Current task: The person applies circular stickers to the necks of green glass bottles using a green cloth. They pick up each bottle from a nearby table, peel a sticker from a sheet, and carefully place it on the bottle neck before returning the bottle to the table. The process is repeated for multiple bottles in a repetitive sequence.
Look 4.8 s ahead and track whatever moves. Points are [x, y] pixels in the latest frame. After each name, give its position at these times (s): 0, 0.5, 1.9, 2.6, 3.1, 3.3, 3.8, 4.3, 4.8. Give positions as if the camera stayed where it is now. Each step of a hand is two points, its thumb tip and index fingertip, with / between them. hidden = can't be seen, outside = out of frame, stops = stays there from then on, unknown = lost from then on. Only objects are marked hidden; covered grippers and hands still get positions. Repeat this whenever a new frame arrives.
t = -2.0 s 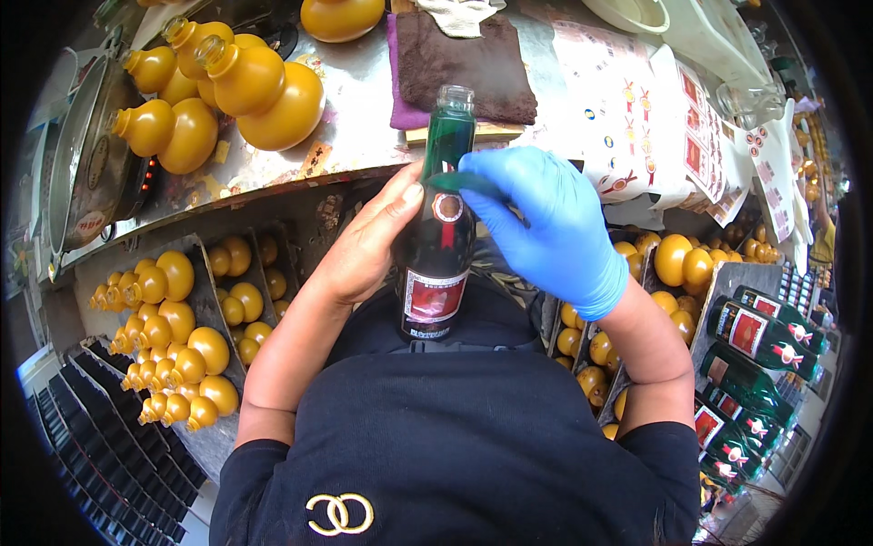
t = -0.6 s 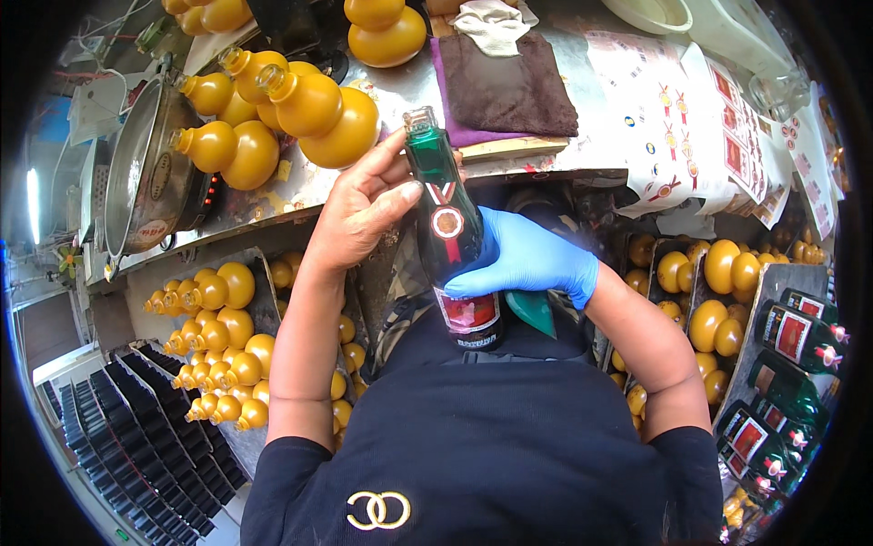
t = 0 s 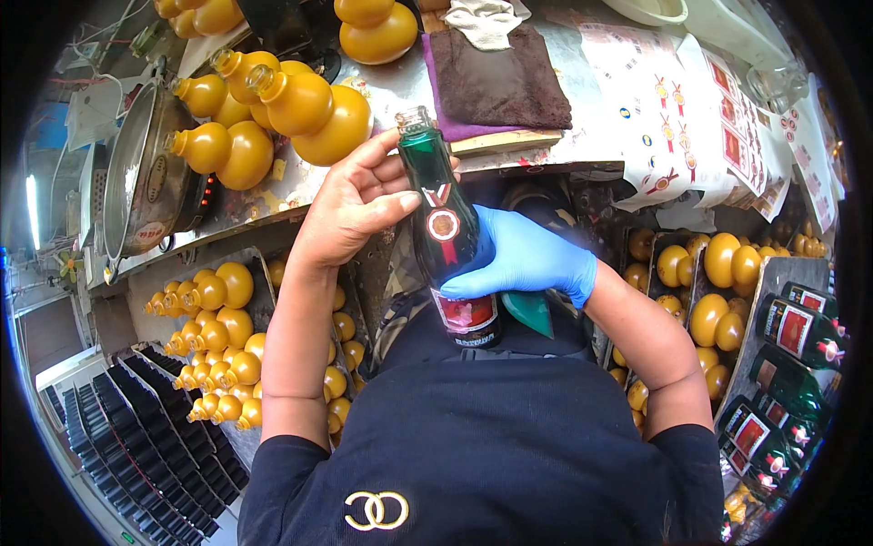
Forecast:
flat green scraper: [528, 313] [524, 314] [508, 324] [519, 315] [521, 315] [520, 321] [518, 321] [517, 324] [510, 326]
left hand: [423, 195]/[427, 130] [430, 197]/[432, 130] [433, 189]/[439, 141] [418, 173]/[443, 142] [432, 194]/[447, 153] [436, 196]/[451, 157] [432, 200]/[453, 159] [430, 201]/[448, 160] [424, 195]/[440, 159]
right hand: [446, 291]/[438, 241] [443, 285]/[443, 240] [435, 285]/[463, 241] [444, 280]/[462, 234] [444, 283]/[455, 237] [443, 287]/[458, 240] [444, 288]/[464, 242] stops

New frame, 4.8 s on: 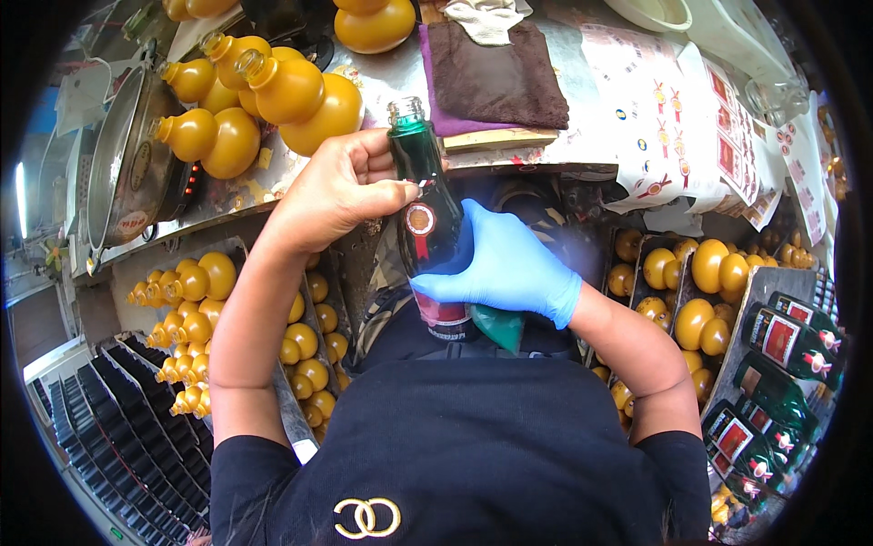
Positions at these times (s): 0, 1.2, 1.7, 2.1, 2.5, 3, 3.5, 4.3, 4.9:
left hand: [415, 191]/[432, 153] [414, 191]/[435, 146] [419, 195]/[437, 159] [422, 189]/[440, 148] [428, 186]/[443, 149] [429, 175]/[441, 147] [424, 185]/[431, 138] [425, 188]/[437, 144] [402, 131]/[422, 131]

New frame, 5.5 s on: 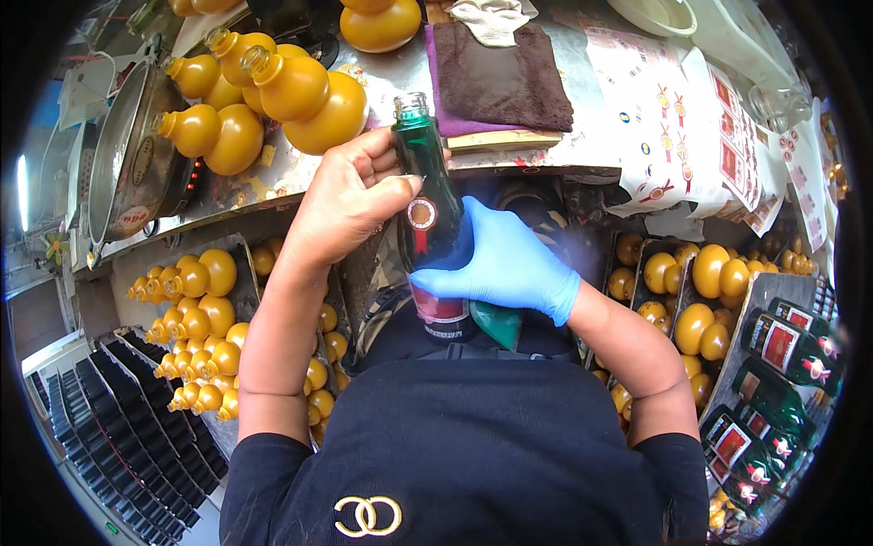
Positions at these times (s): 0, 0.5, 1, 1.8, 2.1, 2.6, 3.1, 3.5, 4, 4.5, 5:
green glass bottle with red label: [431, 232] [434, 229] [436, 230] [435, 232] [433, 233] [427, 234] [437, 230] [451, 225] [455, 230] [450, 228] [494, 27]
flat green scraper: [496, 322] [504, 317] [503, 314] [502, 319] [500, 319] [494, 323] [501, 316] [515, 308] [520, 309] [518, 307] [571, 86]
left hand: [422, 183]/[429, 136] [427, 186]/[438, 130] [441, 155]/[432, 109] [417, 191]/[424, 112] [424, 185]/[425, 115] [441, 183]/[424, 108] [443, 143]/[397, 64] [381, 93]/[404, 72] [414, 129]/[435, 121] [436, 147]/[452, 125] [388, 97]/[394, 82]
right hand: [420, 283]/[458, 234] [424, 280]/[450, 235] [426, 277]/[448, 232] [424, 281]/[449, 233] [423, 280]/[450, 235] [419, 284]/[448, 237] [424, 278]/[449, 230] [440, 272]/[443, 224] [447, 278]/[438, 230] [444, 277]/[439, 223] [483, 24]/[473, 22]

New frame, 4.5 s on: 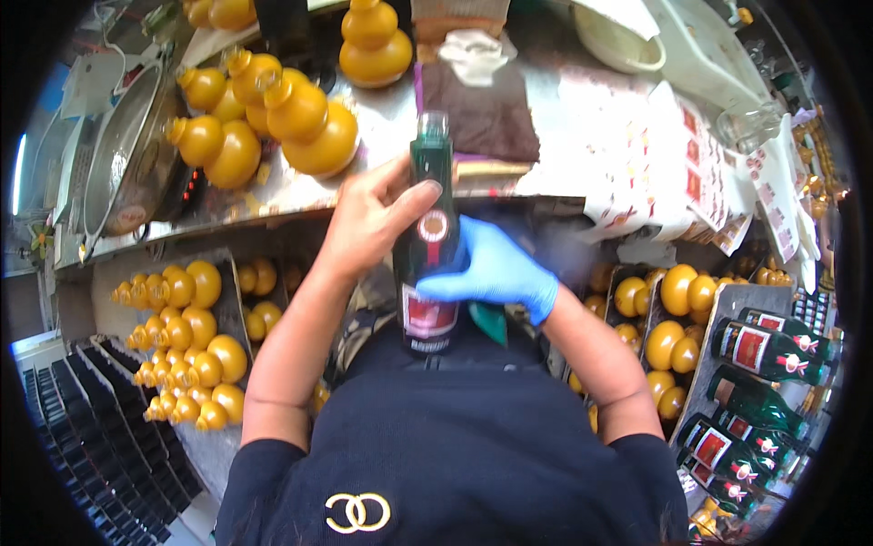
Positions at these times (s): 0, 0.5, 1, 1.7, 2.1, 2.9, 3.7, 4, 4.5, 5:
green glass bottle with red label: [428, 248] [475, 73] [469, 78] [469, 78] [469, 78] [469, 78] [473, 67] stops
flat green scraper: [488, 321] [538, 125] [539, 100] [596, 274] [610, 264] [623, 183] [535, 77] [530, 86] [529, 85] [525, 92]
left hand: [420, 175]/[433, 158] [380, 130]/[386, 118] [399, 121]/[404, 93] [402, 123]/[414, 85] [404, 120]/[399, 74] [415, 38]/[422, 29] [475, 33]/[455, 23] [474, 35]/[457, 26] [471, 33]/[462, 26] [465, 30]/[460, 27]
right hand: [422, 291]/[418, 246] [465, 70]/[457, 67] [506, 27]/[494, 9] [622, 228]/[618, 229] [627, 218]/[618, 215] [603, 112]/[591, 111] [510, 33]/outside [509, 54]/[474, 15] [511, 53]/[476, 8] [508, 42]/[489, 2]

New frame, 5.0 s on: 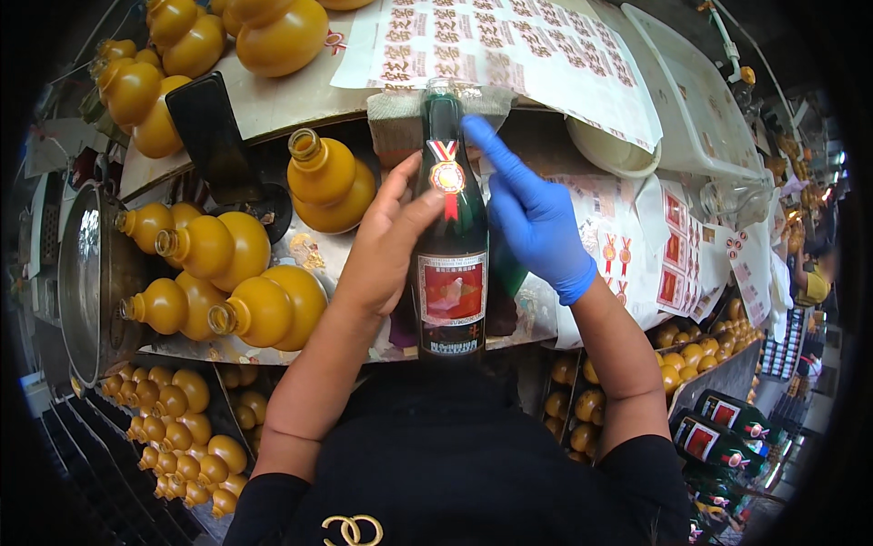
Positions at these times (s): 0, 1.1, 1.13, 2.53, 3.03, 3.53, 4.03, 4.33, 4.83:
green glass bottle with red label: [452, 240] [450, 274] [451, 276] [452, 288] stops
flat green scraper: [507, 273] [523, 346] [523, 348] [514, 360] [515, 352] [511, 355] stops
red and white V-shaped ribbon sticker: [443, 150] [443, 204] [443, 205] [447, 217] [449, 210] [448, 215] [446, 211] stops
left hand: [441, 195]/[434, 157] [427, 232]/[432, 177] [429, 234]/[432, 179] [368, 224]/[436, 179] [402, 236]/[433, 173] [440, 257]/[429, 177] [433, 252]/[430, 178] [436, 224]/[436, 185] [426, 226]/[436, 177]
right hand: [493, 190]/[474, 134] [489, 237]/[467, 206] [487, 240]/[467, 209] [498, 242]/[467, 222] [499, 236]/[466, 221] unknown

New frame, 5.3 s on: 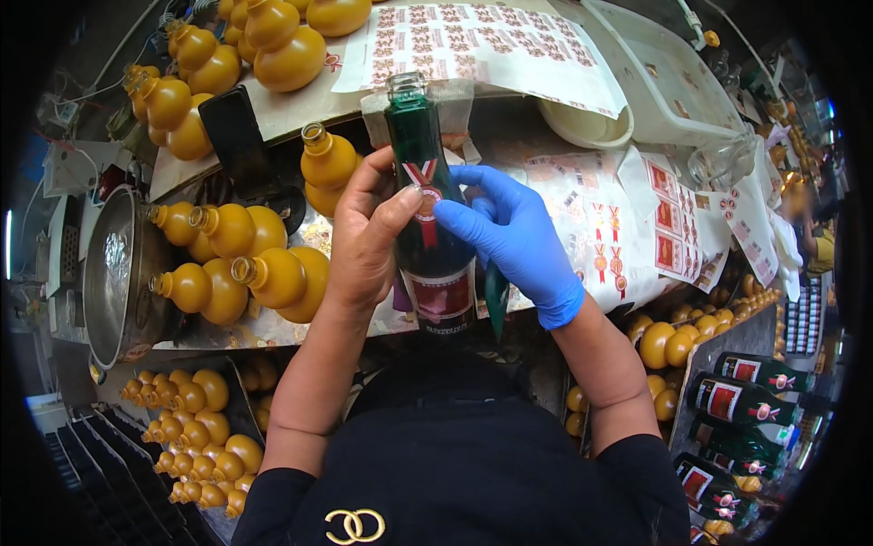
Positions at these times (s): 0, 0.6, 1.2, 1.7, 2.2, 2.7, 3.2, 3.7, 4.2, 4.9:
green glass bottle with red label: [432, 229] [433, 228] [435, 229] [432, 226] [435, 212] stops
flat green scraper: [495, 300] [493, 301] [492, 301] [501, 288] [504, 265] [492, 243] [493, 245] [494, 245] [485, 230] [486, 236]
red and white V-shaped ribbon sticker: [420, 172] [419, 171] [421, 167] [418, 169] [426, 147] [419, 131] [424, 132] stops
left hand: [411, 191]/[410, 149] [411, 187]/[410, 147] [415, 172]/[415, 150] [358, 174]/[418, 151] [381, 182]/[410, 146] [399, 173]/[414, 151] [429, 169]/[428, 152] [427, 169]/[427, 152] [437, 175]/[425, 153] [438, 178]/[424, 152]
right hand: [441, 208]/[441, 186] [442, 205]/[442, 184] [438, 210]/[441, 185] [476, 176]/[447, 187] [477, 157]/[445, 176] [463, 144]/[443, 175] [464, 148]/[452, 188] [467, 148]/[447, 181] [464, 160]/[449, 137] [466, 183]/[433, 149]

